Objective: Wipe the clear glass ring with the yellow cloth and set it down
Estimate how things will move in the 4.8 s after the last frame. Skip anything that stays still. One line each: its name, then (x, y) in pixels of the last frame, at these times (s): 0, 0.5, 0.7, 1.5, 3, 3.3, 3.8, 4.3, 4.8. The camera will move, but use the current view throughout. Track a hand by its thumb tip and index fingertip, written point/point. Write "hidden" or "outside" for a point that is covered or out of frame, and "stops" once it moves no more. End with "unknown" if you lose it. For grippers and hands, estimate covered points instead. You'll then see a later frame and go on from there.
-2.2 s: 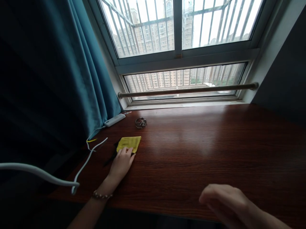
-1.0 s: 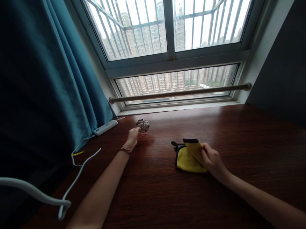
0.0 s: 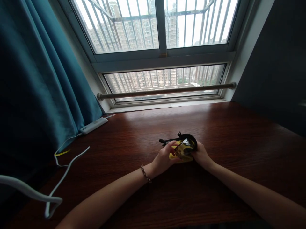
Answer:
yellow cloth with black trim: (184, 149) (183, 159) (182, 159) (183, 165) (183, 168) stops
clear glass ring: (185, 149) (185, 153) (184, 154) (183, 157) (181, 152) (183, 151) (179, 150) (182, 150) (181, 150)
left hand: (181, 160)/(177, 144) (185, 171)/(183, 143) (184, 170)/(183, 144) (183, 176)/(184, 144) (181, 165)/(181, 140) (184, 168)/(180, 139) (179, 159)/(179, 140) (182, 164)/(179, 138) (179, 157)/(181, 142)
right hand: (187, 147)/(185, 143) (187, 149)/(184, 149) (186, 151)/(182, 145) (186, 152)/(183, 151) stops

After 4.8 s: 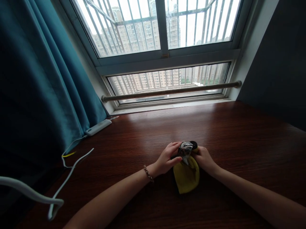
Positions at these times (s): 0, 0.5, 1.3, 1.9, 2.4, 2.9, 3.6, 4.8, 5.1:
yellow cloth with black trim: (186, 173) (187, 173) (187, 172) (186, 174) (186, 176) (185, 179) (186, 179) (188, 169) (188, 170)
clear glass ring: (185, 152) (184, 153) (183, 150) (183, 152) (184, 155) (185, 157) (182, 157) (177, 153) (180, 156)
left hand: (182, 160)/(185, 143) (185, 167)/(182, 140) (184, 163)/(181, 138) (186, 170)/(181, 137) (180, 161)/(188, 145) (184, 169)/(188, 148) (186, 175)/(185, 143) (184, 165)/(179, 141) (186, 177)/(174, 143)
right hand: (189, 151)/(189, 155) (189, 150)/(189, 154) (190, 149)/(187, 153) (190, 150)/(191, 156) (189, 153)/(189, 156) (187, 154)/(190, 159) (187, 152)/(189, 157) (189, 152)/(184, 144) (188, 152)/(187, 153)

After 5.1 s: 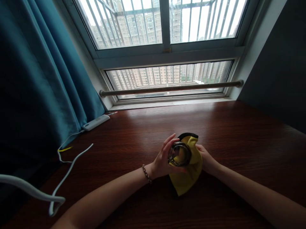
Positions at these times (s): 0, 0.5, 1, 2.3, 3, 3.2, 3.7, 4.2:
yellow cloth with black trim: (186, 169) (186, 168) (185, 165) (183, 168) (186, 169) (185, 169) (180, 169) (185, 172)
clear glass ring: (180, 155) (174, 147) (173, 143) (173, 150) (177, 152) (175, 148) (167, 139) (178, 148)
left hand: (185, 175)/(174, 141) (183, 163)/(171, 135) (181, 156)/(169, 135) (182, 162)/(176, 140) (184, 167)/(180, 151) (184, 166)/(171, 140) (177, 146)/(165, 129) (184, 161)/(176, 138)
right hand: (188, 151)/(186, 152) (187, 152)/(183, 148) (192, 143)/(191, 138) (186, 157)/(177, 146) (187, 152)/(180, 142) (187, 152)/(182, 148) (186, 163)/(177, 156) (183, 159)/(184, 139)

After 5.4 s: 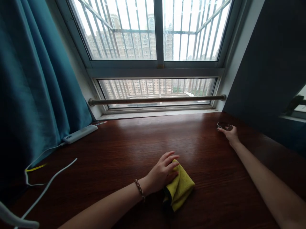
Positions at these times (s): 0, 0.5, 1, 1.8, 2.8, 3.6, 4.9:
yellow cloth with black trim: (179, 186) (179, 186) (179, 186) (173, 184) (176, 177) (174, 178) (180, 173)
clear glass ring: (224, 127) (227, 128) (229, 129) (229, 132) stops
left hand: (177, 173)/(181, 166) (177, 172)/(181, 168) (178, 173)/(181, 168) (160, 151)/(163, 144) (167, 151)/(172, 152) (168, 162)/(173, 154) (168, 168)/(173, 155)

